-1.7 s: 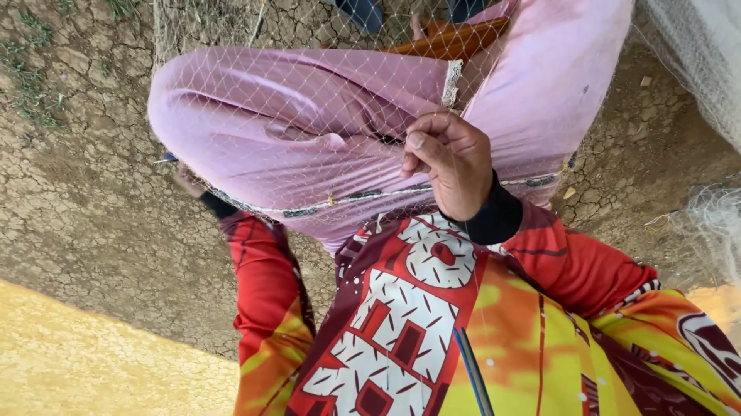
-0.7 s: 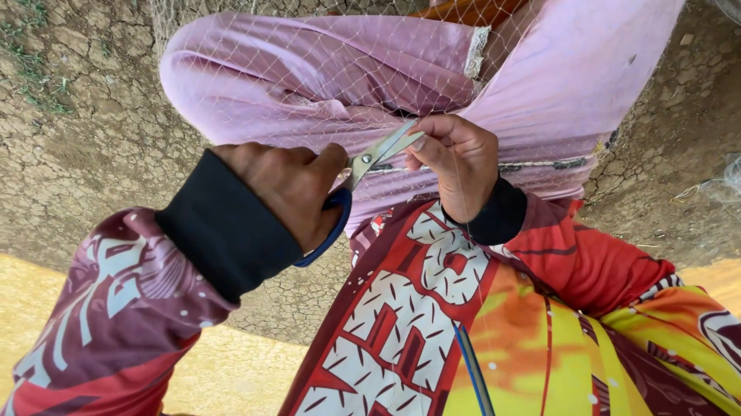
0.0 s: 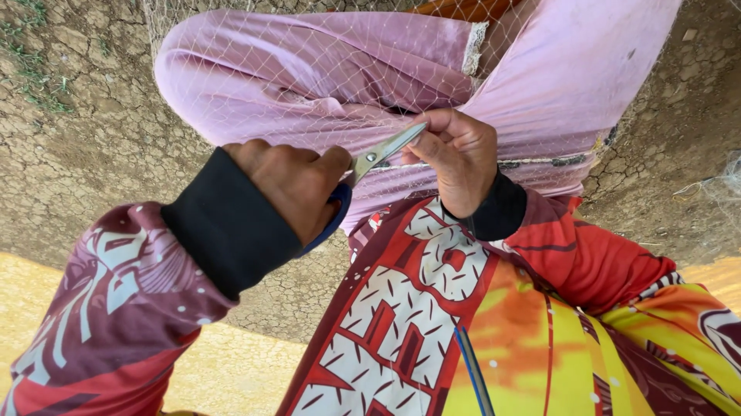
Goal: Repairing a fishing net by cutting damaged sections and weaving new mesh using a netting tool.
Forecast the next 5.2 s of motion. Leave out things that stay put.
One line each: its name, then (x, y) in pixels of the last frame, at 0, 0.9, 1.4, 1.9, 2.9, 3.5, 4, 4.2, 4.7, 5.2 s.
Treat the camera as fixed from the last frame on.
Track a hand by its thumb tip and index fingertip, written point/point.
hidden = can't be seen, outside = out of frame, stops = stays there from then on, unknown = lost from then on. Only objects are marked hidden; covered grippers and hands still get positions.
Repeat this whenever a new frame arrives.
blue-handled scissors: (357, 173) (327, 223) (366, 199) (375, 190) (326, 214) (373, 212) (389, 204) (389, 202) (376, 225) (389, 214)
left hand: (328, 177)/(326, 164) (331, 259)/(336, 206) (349, 216)/(360, 172) (357, 205)/(370, 168) (327, 245)/(335, 194) (375, 243)/(373, 196) (390, 233)/(383, 195) (391, 225)/(386, 192) (378, 260)/(400, 233) (396, 245)/(412, 225)
right hand: (414, 139)/(411, 130) (407, 121)/(402, 110) (422, 147)/(422, 139) (427, 152)/(430, 147) (385, 122)/(390, 102) (435, 141)/(432, 143) (435, 155)/(435, 156) (434, 153)/(434, 158) (435, 140)/(437, 147) (436, 147)/(439, 153)

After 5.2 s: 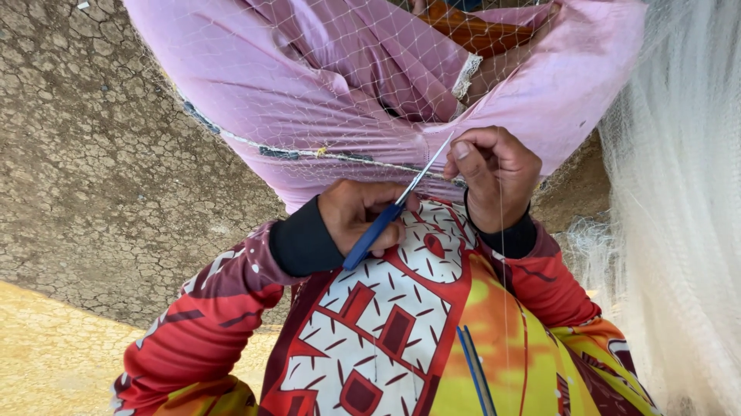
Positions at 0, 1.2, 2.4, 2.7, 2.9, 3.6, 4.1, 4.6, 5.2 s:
blue-handled scissors: (399, 202) (350, 219) (325, 210) stops
blue netting needle: (476, 372) (480, 396) (332, 129) (332, 111) (364, 126) (388, 220) (400, 251) (417, 165) (429, 247)
fishing net with weighted rope edge: (373, 97) (354, 106) (357, 99) (392, 109) (410, 115) (356, 120) (356, 121) (349, 115) (349, 126)
left hand: (400, 235)/(415, 217) (299, 190)/(298, 197) (353, 132)/(365, 117) (396, 118)/(387, 115) (396, 170)/(434, 142) (393, 221)/(403, 212) (404, 257)/(412, 243) (417, 169)/(423, 155) (432, 255)/(441, 247)
right hand: (457, 141)/(456, 147) (455, 374)/(455, 356) (404, 170)/(402, 166) (405, 174)/(402, 171) (407, 181)/(407, 181) (422, 170)/(426, 163) (431, 160)/(433, 158) (459, 159)/(446, 167) (441, 159)/(431, 167)

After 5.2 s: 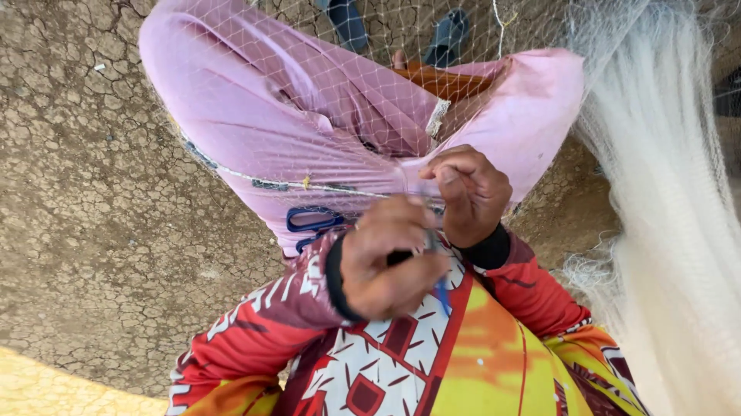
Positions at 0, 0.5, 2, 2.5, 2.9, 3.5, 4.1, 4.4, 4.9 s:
blue netting needle: (433, 252) (391, 210) (425, 231) (416, 189) (416, 177) (436, 191) (366, 215) (403, 241) (427, 269)
fishing net with weighted rope edge: (357, 133) (355, 119) (368, 122) (366, 126) (365, 126) (350, 131) (363, 122) (372, 116) (385, 123)
left hand: (431, 260)/(440, 251) (390, 217)/(401, 196) (434, 236)/(451, 225) (405, 188)/(410, 165) (418, 184)/(426, 166) (446, 201)/(454, 176) (366, 233)/(372, 202) (399, 239)/(415, 224) (425, 272)/(443, 262)
right hand: (446, 164)/(437, 172) (434, 184)/(429, 182) (445, 168)/(441, 167) (452, 183)/(452, 182) (456, 190)/(452, 187) (435, 203)/(423, 195) (434, 180)/(438, 179) (425, 196)/(424, 195) (406, 179)/(402, 169)

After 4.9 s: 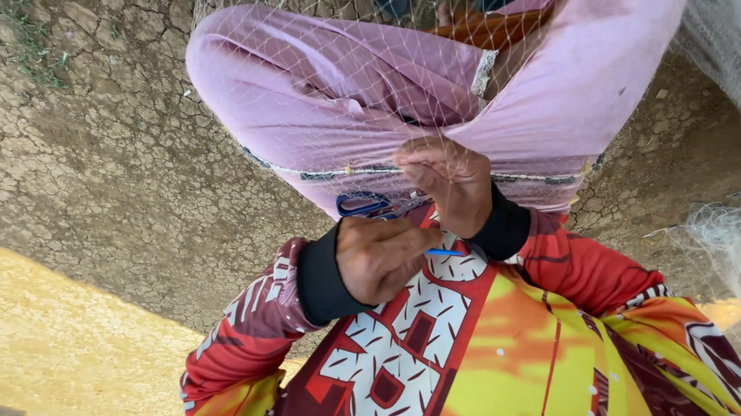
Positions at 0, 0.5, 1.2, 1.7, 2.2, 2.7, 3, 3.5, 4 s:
blue netting needle: (426, 252) (407, 244) (413, 201) (410, 199) (413, 202) (444, 253) (387, 329) (369, 354) (315, 376)
fishing net with weighted rope edge: (390, 116) (359, 126) (389, 113) (386, 115) (383, 114) (381, 120) stops
left hand: (423, 255)/(443, 244) (419, 249)/(442, 239) (411, 217)/(422, 196) (405, 203)/(411, 197) (414, 201)/(423, 191) (458, 272)/(464, 267) (404, 321)/(410, 330) outside (337, 368)/(335, 350)
right hand: (405, 166)/(401, 156) (444, 181)/(441, 175) (467, 188)/(444, 183) (467, 192)/(438, 187) (472, 186)/(437, 190) (462, 192)/(416, 190) (415, 190)/(419, 191) (408, 194)/(412, 193) (418, 193)/(417, 174)

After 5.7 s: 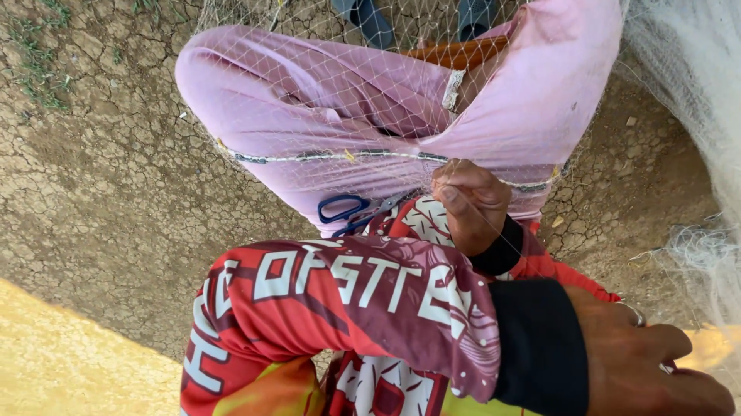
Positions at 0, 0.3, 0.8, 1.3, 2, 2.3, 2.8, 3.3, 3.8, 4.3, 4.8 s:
blue netting needle: hidden (681, 322) (502, 156) (470, 162) (485, 153) (414, 146) (388, 163) (405, 165) (428, 166) (489, 275) (358, 208)
fishing net with weighted rope edge: (370, 121) (369, 125) (384, 87) (395, 74) (394, 68) (406, 87) (387, 105) (383, 107) (384, 107) (380, 108) (373, 96)
right hand: (442, 191)/(441, 187) (446, 195)/(446, 188) (461, 190)/(459, 187) (450, 195)/(446, 188) (456, 188)/(452, 188) (464, 179)/(462, 181) (454, 181)/(451, 183) (448, 183)/(443, 182) (448, 180)/(446, 180) (434, 172)/(434, 160) (425, 171)/(427, 172)

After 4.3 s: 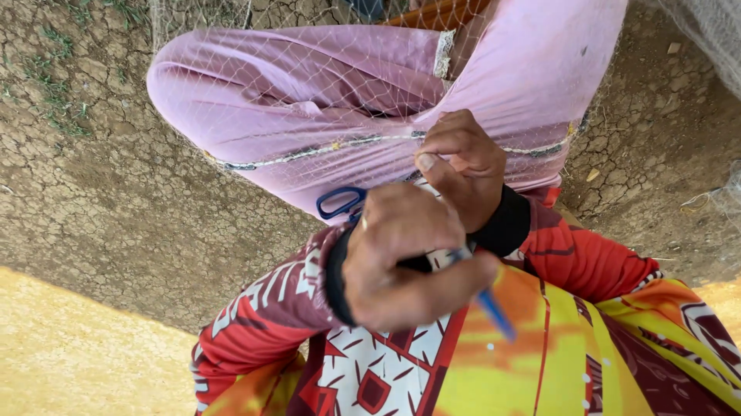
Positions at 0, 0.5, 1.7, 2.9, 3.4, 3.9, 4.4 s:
blue netting needle: (472, 277) (339, 213) (352, 203) (394, 160) (568, 324) (369, 165) (449, 198)
fishing net with weighted rope edge: (359, 106) (348, 95) (356, 121) (387, 111) (350, 116) (339, 107) (350, 115)
left hand: (481, 263)/(471, 257) (367, 224)/(358, 187) (376, 194)/(387, 192) (413, 163)/(429, 137) (539, 302)/(563, 297) (379, 170)/(376, 149) (462, 201)/(455, 211)
right hand: (422, 167)/(421, 155) (411, 168)/(412, 169) (413, 140)/(395, 127) (387, 210)/(378, 216) (445, 159)/(451, 140) (474, 148)/(464, 157) (458, 152)/(455, 153)

